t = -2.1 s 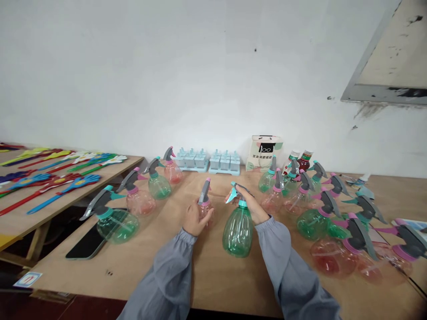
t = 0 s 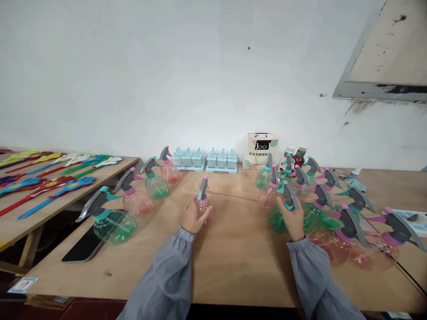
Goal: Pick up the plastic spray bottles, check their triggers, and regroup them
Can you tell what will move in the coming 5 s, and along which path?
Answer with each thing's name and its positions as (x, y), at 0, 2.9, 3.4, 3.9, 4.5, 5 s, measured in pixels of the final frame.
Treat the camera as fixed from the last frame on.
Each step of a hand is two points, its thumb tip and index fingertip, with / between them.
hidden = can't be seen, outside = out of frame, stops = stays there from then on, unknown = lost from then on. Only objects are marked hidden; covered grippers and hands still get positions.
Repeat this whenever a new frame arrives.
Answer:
pink spray bottle: (203, 208) (233, 229) (233, 232) (230, 231) (254, 265) (298, 247)
green spray bottle: (113, 224) (201, 201) stops
left hand: (210, 207)/(202, 200) (210, 201)/(199, 186) stops
right hand: (278, 197)/(285, 192) (230, 196)/(228, 194) (231, 182)/(225, 194) (232, 183)/(227, 195) (252, 220)/(253, 218) (303, 226)/(311, 221)

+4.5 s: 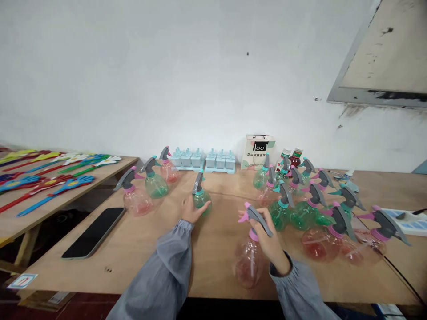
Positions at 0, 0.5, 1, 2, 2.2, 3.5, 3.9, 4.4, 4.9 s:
pink spray bottle: (250, 259) (293, 243) stops
green spray bottle: (201, 199) (201, 200) (205, 203) (226, 220) (228, 220) (223, 213) (222, 214) (221, 214) (225, 207)
pink spray bottle: (137, 200) (137, 200) (137, 200) (137, 197) (148, 204) (191, 200) stops
right hand: (249, 216)/(250, 214) (297, 222)/(305, 218) (265, 249)/(271, 240) (220, 194)/(217, 190) (222, 193)/(219, 191) (226, 187)/(221, 186) (225, 187)/(220, 187) (225, 187)/(220, 186) (227, 180)/(223, 180)

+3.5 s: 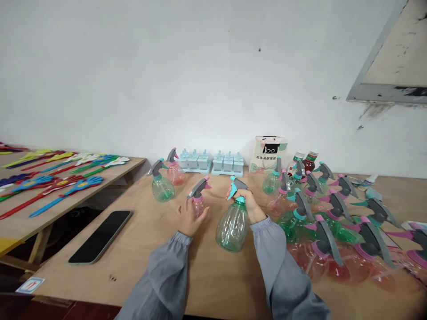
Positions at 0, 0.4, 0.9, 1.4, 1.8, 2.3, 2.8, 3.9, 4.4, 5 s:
green spray bottle: (233, 224) (232, 226) (231, 225) (234, 216) (244, 207) (247, 189) (254, 178) stops
pink spray bottle: (198, 205) (198, 205) (198, 205) (197, 206) (199, 205) (201, 205) (200, 206) (228, 221) (243, 230) (242, 235)
green spray bottle: (162, 187) (162, 187) (162, 187) (162, 187) (162, 187) (162, 187) (162, 187) (159, 186) (175, 194) (196, 213)
left hand: (206, 206)/(195, 198) (206, 206)/(195, 198) (206, 206)/(196, 198) (206, 206)/(195, 197) (205, 206)/(195, 197) (205, 206)/(196, 197) (205, 207)/(196, 198) (170, 187)/(148, 185) (181, 190)/(166, 186) (199, 207)/(189, 202)
right hand: (235, 195)/(230, 193) (235, 195)/(230, 194) (235, 195)/(230, 193) (236, 187)/(232, 186) (241, 187)/(244, 183) (239, 192)/(254, 186) (247, 178)/(261, 182) (219, 204)/(221, 189) (229, 198)/(222, 200) (232, 202)/(221, 201)

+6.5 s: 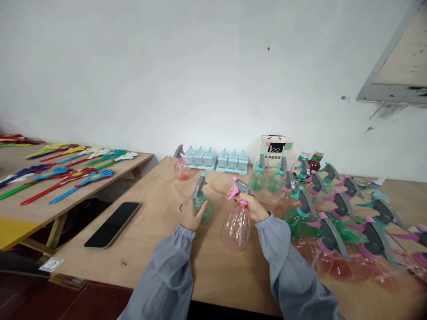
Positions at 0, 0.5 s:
right hand: (235, 197)/(233, 196) (235, 195)/(231, 186)

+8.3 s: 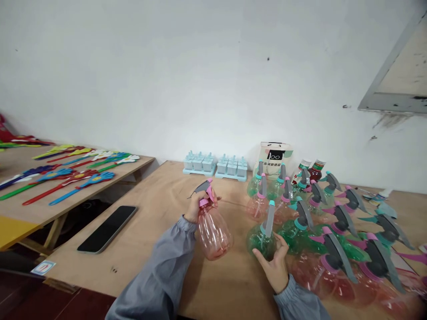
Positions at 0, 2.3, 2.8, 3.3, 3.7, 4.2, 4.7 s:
pink spray bottle: (259, 206) (259, 206) (259, 206) (259, 206) (259, 206) (260, 205) (259, 229)
green spray bottle: (262, 242) (261, 240) (259, 242) (252, 241) (232, 241) (217, 248) (214, 250)
pink spray bottle: (213, 231) hidden hidden (179, 174) stops
right hand: (255, 247)/(272, 235) (255, 247)/(271, 234) (252, 249)/(267, 234) (244, 250)/(260, 234) (236, 244)/(246, 226) (250, 203)/(266, 196) (250, 231)/(267, 217)

